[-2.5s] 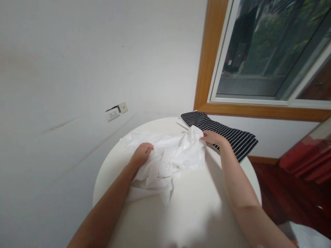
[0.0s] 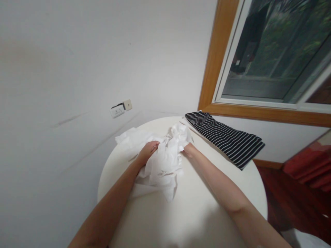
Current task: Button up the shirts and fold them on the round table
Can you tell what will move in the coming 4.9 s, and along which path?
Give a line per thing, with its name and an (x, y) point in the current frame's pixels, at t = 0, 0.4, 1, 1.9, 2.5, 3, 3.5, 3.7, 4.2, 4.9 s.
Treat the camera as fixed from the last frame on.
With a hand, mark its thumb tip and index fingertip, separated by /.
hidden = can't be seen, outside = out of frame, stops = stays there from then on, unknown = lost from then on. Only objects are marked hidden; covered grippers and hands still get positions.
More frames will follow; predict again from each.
white button-up shirt: (162, 160) (164, 157) (170, 158) (171, 160) (170, 164) (171, 164) (171, 162) (172, 164) (171, 166) (171, 168)
left hand: (158, 145)/(161, 146) (154, 146)/(153, 142) (142, 148)/(138, 144) (154, 152)/(158, 145) (162, 153)/(159, 145) (161, 145)/(164, 141) (166, 143)/(164, 143) (165, 141)/(163, 141) (164, 140)/(163, 141) (162, 142)/(162, 143)
right hand: (176, 139)/(175, 140) (189, 131)/(188, 125) (227, 127)/(222, 123) (209, 144)/(211, 146) (169, 142)/(166, 139) (189, 153)/(187, 154) unknown

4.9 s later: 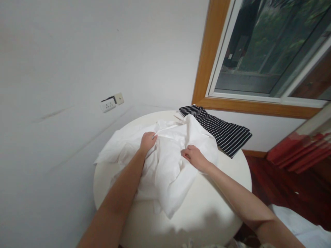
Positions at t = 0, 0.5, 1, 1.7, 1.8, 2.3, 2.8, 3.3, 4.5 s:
white button-up shirt: (167, 160) (168, 163) (169, 167) (174, 170) (174, 170) (174, 171) (169, 173) (168, 172) (168, 174)
left hand: (157, 136)/(156, 136) (155, 135)/(155, 136) (158, 137)/(157, 134) (169, 145)/(163, 135) (170, 145)/(163, 135) (172, 145)/(163, 136) (164, 145)/(161, 142) (158, 131)/(160, 130) (159, 140)/(161, 136)
right hand: (184, 155)/(185, 158) (235, 187)/(232, 187) (201, 141)/(206, 131) (228, 108)/(226, 104) (225, 111)/(223, 109) (187, 134)/(186, 133) (181, 139)/(182, 134) (182, 138)/(184, 134) (174, 141)/(174, 138)

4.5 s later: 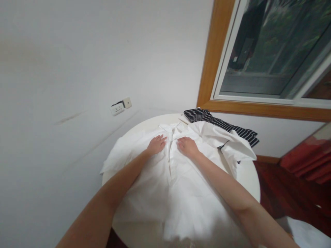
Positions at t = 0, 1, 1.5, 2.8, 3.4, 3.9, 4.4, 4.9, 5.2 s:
white button-up shirt: (173, 176) (173, 178) (173, 179) (174, 171) (173, 166) (174, 161) (173, 159) (173, 173) (174, 171)
left hand: (164, 142)/(166, 138) (158, 145)/(164, 141) (160, 144)/(163, 139) (163, 144)/(165, 140) (155, 194)/(161, 190) (156, 170)/(148, 175) (151, 151)/(150, 156) (149, 217)/(154, 213) (154, 218)/(158, 200)
right hand: (178, 143)/(178, 140) (167, 149)/(169, 150) (170, 142)/(172, 142) (175, 181)/(170, 173) (178, 172)/(172, 167) (191, 211)/(180, 203) (208, 166)/(203, 165) (194, 231)/(185, 211) (193, 217)/(190, 213)

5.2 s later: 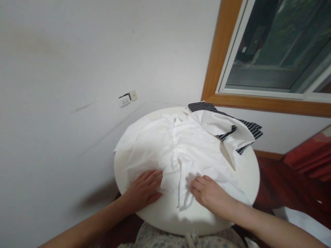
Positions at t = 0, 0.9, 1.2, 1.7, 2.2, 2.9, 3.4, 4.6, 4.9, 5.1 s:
white button-up shirt: (178, 156) (178, 155) (177, 167) (178, 166) (178, 170) (179, 170) (178, 173) stops
right hand: (194, 194)/(191, 191) (211, 193)/(198, 188) (207, 210)/(195, 200) (190, 211)/(188, 207) (198, 193)/(192, 195) (189, 172)/(186, 157) (196, 187)/(189, 172) (191, 155)/(183, 153) unknown

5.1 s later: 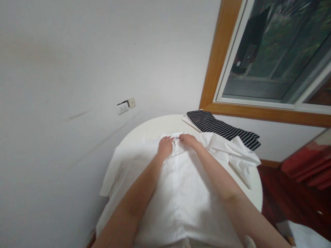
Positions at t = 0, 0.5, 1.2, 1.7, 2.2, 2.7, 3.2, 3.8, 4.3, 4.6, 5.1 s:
left hand: (170, 144)/(174, 138) (171, 139)/(172, 138) (169, 134)/(169, 133) (170, 138)/(171, 135) (169, 138)/(171, 136) (170, 139)/(172, 139) (172, 139)/(171, 138) (169, 135)/(168, 136) (172, 139)/(171, 140) stops
right hand: (181, 141)/(179, 139) (181, 138)/(181, 137) (181, 138)/(179, 134) (178, 139)/(177, 140) (177, 140)/(175, 139) (177, 140)/(175, 138) (177, 139)/(174, 134) (180, 135)/(178, 134) unknown

